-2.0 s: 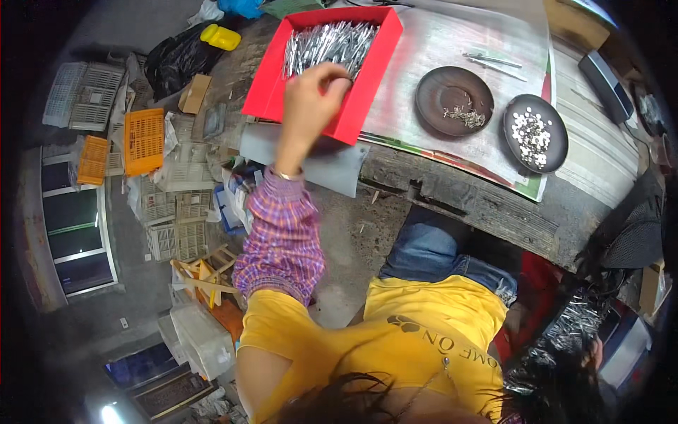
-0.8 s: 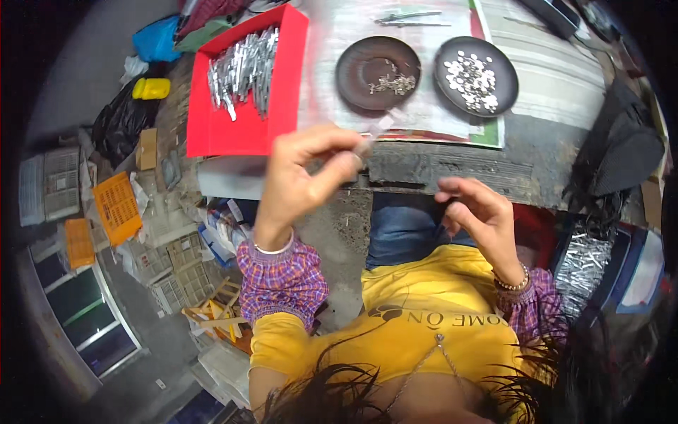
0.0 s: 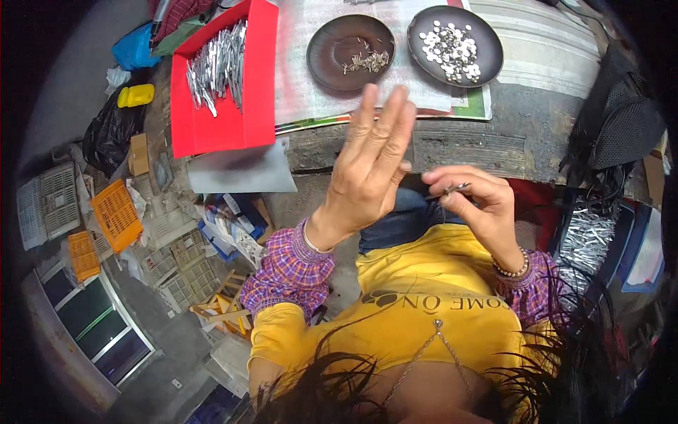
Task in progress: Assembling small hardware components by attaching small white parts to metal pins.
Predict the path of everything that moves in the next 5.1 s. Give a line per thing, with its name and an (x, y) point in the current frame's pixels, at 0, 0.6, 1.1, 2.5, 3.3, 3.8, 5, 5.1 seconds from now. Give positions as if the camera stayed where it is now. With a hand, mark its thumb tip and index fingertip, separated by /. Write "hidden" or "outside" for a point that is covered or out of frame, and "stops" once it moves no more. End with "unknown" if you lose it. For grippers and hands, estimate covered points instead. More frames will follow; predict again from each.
slim silver metal compass body: (453, 190) (434, 198) (442, 186) (438, 190) stops
left hand: (404, 160)/(410, 116) (403, 168)/(404, 111) (410, 162)/(415, 115) (380, 121)/(367, 117) (378, 115)/(365, 115) (366, 104)/(357, 98) (346, 55)/(349, 50) (344, 54)/(347, 49)

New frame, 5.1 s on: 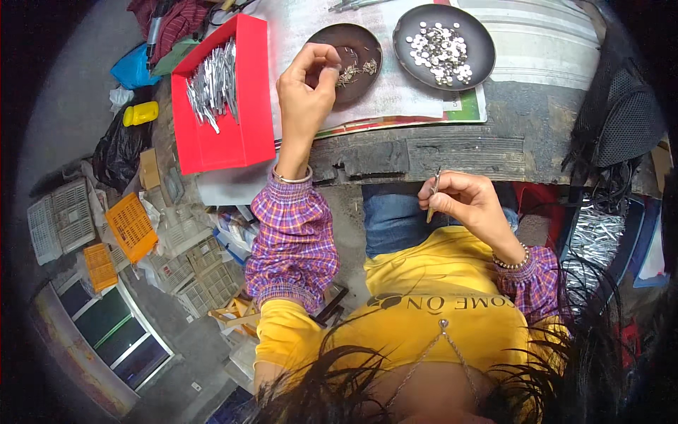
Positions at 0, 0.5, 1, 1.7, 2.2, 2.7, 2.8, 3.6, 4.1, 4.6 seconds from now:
slim silver metal compass body: (433, 195) (433, 195) (432, 195) (434, 194) (443, 194) (451, 182) (449, 181) (448, 187) stops
left hand: (334, 65)/(336, 59) (332, 71)/(333, 64) (321, 77)/(326, 72) (340, 75)/(339, 70) (330, 68)/(330, 66) (391, 116)/(392, 115) (417, 137)/(418, 134) (435, 153)/(434, 148) (436, 158)/(433, 154) (439, 165)/(437, 157)
right hand: (431, 202)/(432, 202) (430, 201)/(425, 199) (430, 201)/(424, 199) (430, 202)/(426, 200) (440, 199)/(438, 200) (454, 176)/(442, 159) (455, 175)/(442, 159) (454, 181)/(442, 165) (450, 183)/(441, 163) (449, 192)/(439, 174)

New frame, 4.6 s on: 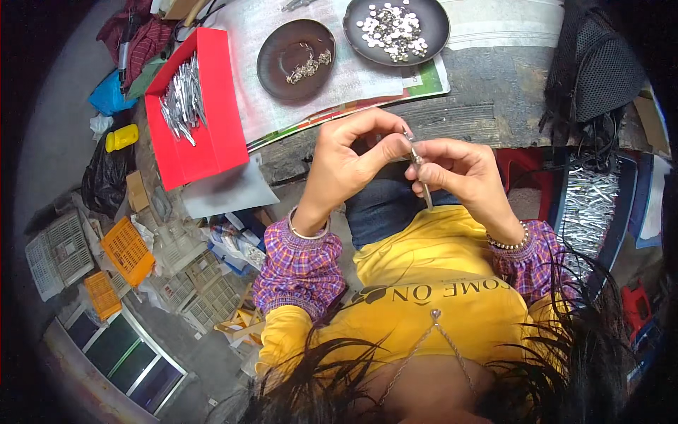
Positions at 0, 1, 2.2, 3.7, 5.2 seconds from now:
slim silver metal compass body: (418, 167) (377, 132) (400, 128) (407, 131) (373, 134)
small white round cap: hidden hidden (413, 121) (415, 123) (384, 122)
left hand: (405, 142)/(403, 135) (375, 137)/(369, 125) (387, 141)/(398, 121) (395, 143)/(404, 123) (369, 142)/(373, 121)
right hand: (420, 169)/(408, 152) (446, 61)/(426, 42) (412, 131)/(403, 127) (418, 128)/(414, 135) (426, 177)/(418, 168)

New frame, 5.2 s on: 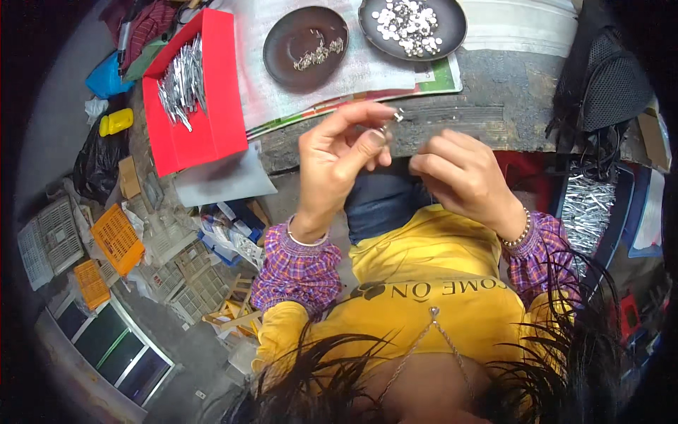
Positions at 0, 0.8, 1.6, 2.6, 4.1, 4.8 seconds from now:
slim silver metal compass body: (387, 126) (381, 139) (400, 140) (417, 145) (313, 173) hidden
small white round cap: (399, 114) (392, 130) (412, 129) (429, 134) hidden hidden
left hand: (382, 134)/(388, 113) (373, 147)/(380, 128) (387, 148)/(397, 130) (402, 153)/(413, 137) (304, 168)/(304, 165) (390, 170)/(386, 153)
right hand: (435, 174)/(429, 164) (430, 196)/(403, 178) (432, 190)/(412, 173) (432, 138)/(430, 132) (399, 168)/(387, 158) (424, 174)/(420, 159)

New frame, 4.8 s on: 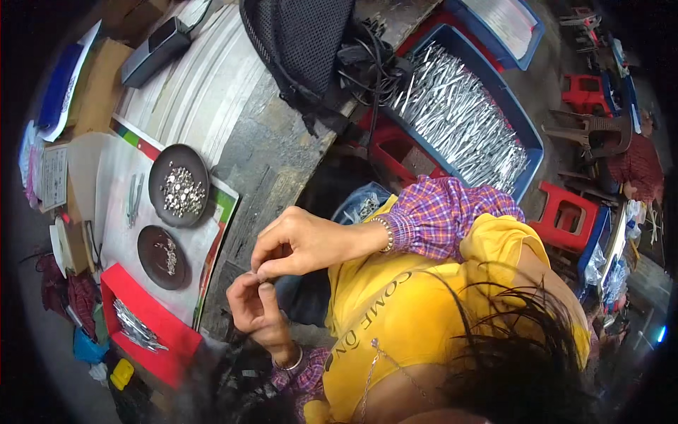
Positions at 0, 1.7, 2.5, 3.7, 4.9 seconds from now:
slim silver metal compass body: hidden hidden hidden (259, 287) (285, 284)
left hand: (263, 285)/(251, 278) (168, 312)/(160, 321) (164, 317)/(156, 320) (252, 294)/(250, 283) (287, 287)/(274, 272)
right hand: (266, 276)/(261, 266) (331, 280)/(320, 282) (323, 283)/(312, 285) (263, 271)/(255, 269) (274, 269)/(275, 273)

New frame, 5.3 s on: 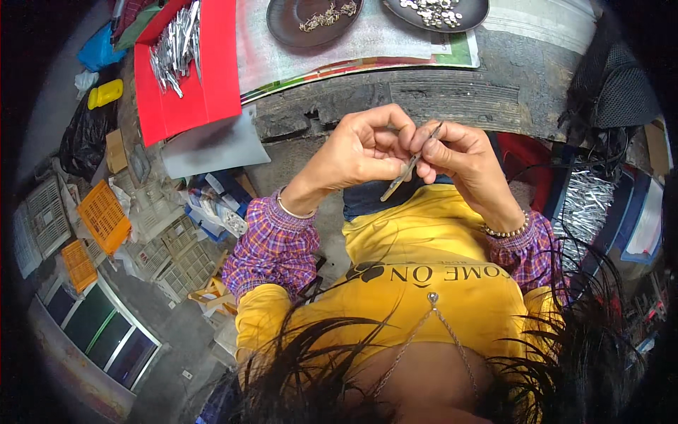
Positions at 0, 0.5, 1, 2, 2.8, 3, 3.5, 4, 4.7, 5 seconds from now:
slim silver metal compass body: (412, 163) (427, 163) (443, 160) (431, 143) (425, 152) (425, 153) (425, 151) (437, 143) (439, 139) (443, 126)
left hand: (405, 166)/(410, 144) (396, 140)/(410, 124) (330, 83)/(345, 69) (331, 16)/(331, 6) (313, 27)/(312, 12) (316, 23)/(315, 16) (311, 17)/(310, 16) (305, 24)/(303, 21) (307, 29)/(303, 26) (375, 76)/(380, 67)
right hand: (426, 144)/(416, 148) (442, 132)/(429, 139) (449, 132)/(427, 138) (431, 149)/(403, 127) (426, 153)/(401, 136) (424, 155)/(400, 141) (426, 151)/(402, 140) (437, 142)/(415, 128) (439, 141)/(420, 124) (444, 135)/(426, 114)

